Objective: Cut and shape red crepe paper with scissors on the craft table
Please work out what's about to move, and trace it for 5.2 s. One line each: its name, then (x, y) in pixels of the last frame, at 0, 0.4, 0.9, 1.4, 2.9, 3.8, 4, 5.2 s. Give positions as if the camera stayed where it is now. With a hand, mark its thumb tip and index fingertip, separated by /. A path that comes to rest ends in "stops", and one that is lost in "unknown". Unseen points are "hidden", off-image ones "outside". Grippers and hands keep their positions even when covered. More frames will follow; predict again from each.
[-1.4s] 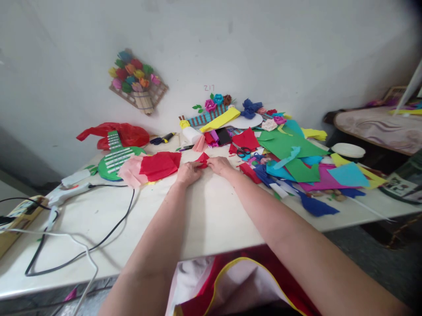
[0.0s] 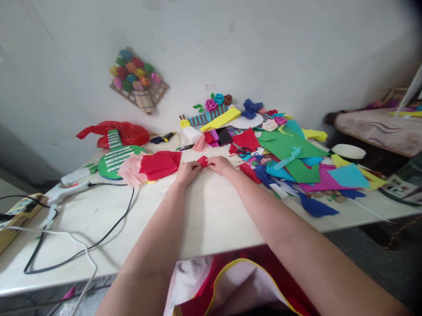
right hand: (207, 167)/(206, 166) (207, 166)/(206, 164) (206, 165)/(206, 167) (208, 164)/(206, 164) (208, 165)/(206, 161) (218, 154)/(213, 151) (211, 159)/(206, 155) (200, 173)/(198, 164)

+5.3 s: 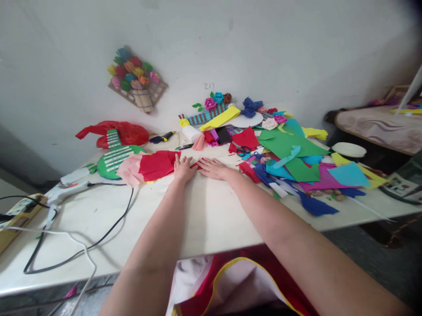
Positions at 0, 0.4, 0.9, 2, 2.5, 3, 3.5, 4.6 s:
right hand: (200, 172)/(197, 163) (199, 173)/(198, 162) (200, 173)/(198, 163) (200, 172)/(198, 162) (210, 162)/(211, 161) (209, 164)/(209, 164) (206, 162)/(205, 162) (203, 162)/(201, 157)

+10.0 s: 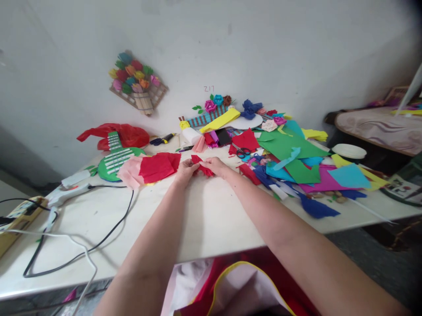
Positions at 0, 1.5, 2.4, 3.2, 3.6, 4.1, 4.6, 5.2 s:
small red crepe paper piece: (202, 166) (202, 166) (198, 163) (194, 159) (200, 162) (198, 165) (198, 165) (196, 162)
left hand: (201, 163)/(198, 164) (203, 164)/(200, 166) (197, 160)/(195, 163) (192, 158)/(190, 159) (199, 161)/(197, 162) (195, 159)/(194, 161) (195, 158)/(195, 161) (192, 157)/(191, 159)
right hand: (200, 163)/(202, 168) (201, 163)/(204, 167) (200, 164)/(204, 168) (208, 151)/(206, 159) (200, 162)/(203, 165) (199, 166)/(203, 168) (198, 167)/(203, 169) (205, 163)/(200, 159)

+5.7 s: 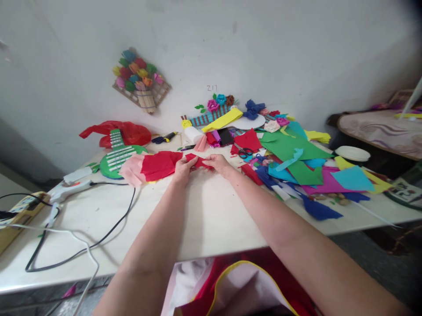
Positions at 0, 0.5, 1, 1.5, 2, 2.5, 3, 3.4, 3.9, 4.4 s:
right hand: (203, 162)/(203, 162) (205, 157)/(207, 160) (205, 162)/(206, 162) (207, 161)/(206, 159) (209, 162)/(205, 159) (211, 161)/(206, 159) (209, 157)/(208, 159) (209, 157)/(210, 157) (226, 142)/(216, 153) (205, 158)/(205, 160)

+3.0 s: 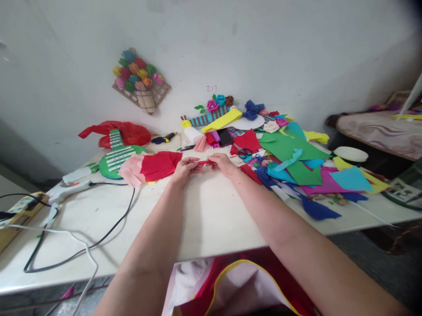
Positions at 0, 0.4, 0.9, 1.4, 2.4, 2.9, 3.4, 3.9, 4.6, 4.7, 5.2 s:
left hand: (199, 163)/(198, 160) (201, 163)/(199, 161) (199, 161)/(197, 159) (201, 162)/(200, 160) (204, 163)/(200, 167) (204, 161)/(200, 167) (203, 160)/(198, 168) (204, 163)/(198, 168) (205, 164)/(200, 168) stops
right hand: (208, 157)/(208, 160) (208, 157)/(209, 157) (225, 142)/(215, 153) (205, 159)/(205, 160) (206, 162)/(206, 164) (206, 161)/(206, 163) (207, 158)/(208, 162) (205, 160)/(205, 165) (205, 157)/(207, 163) stops

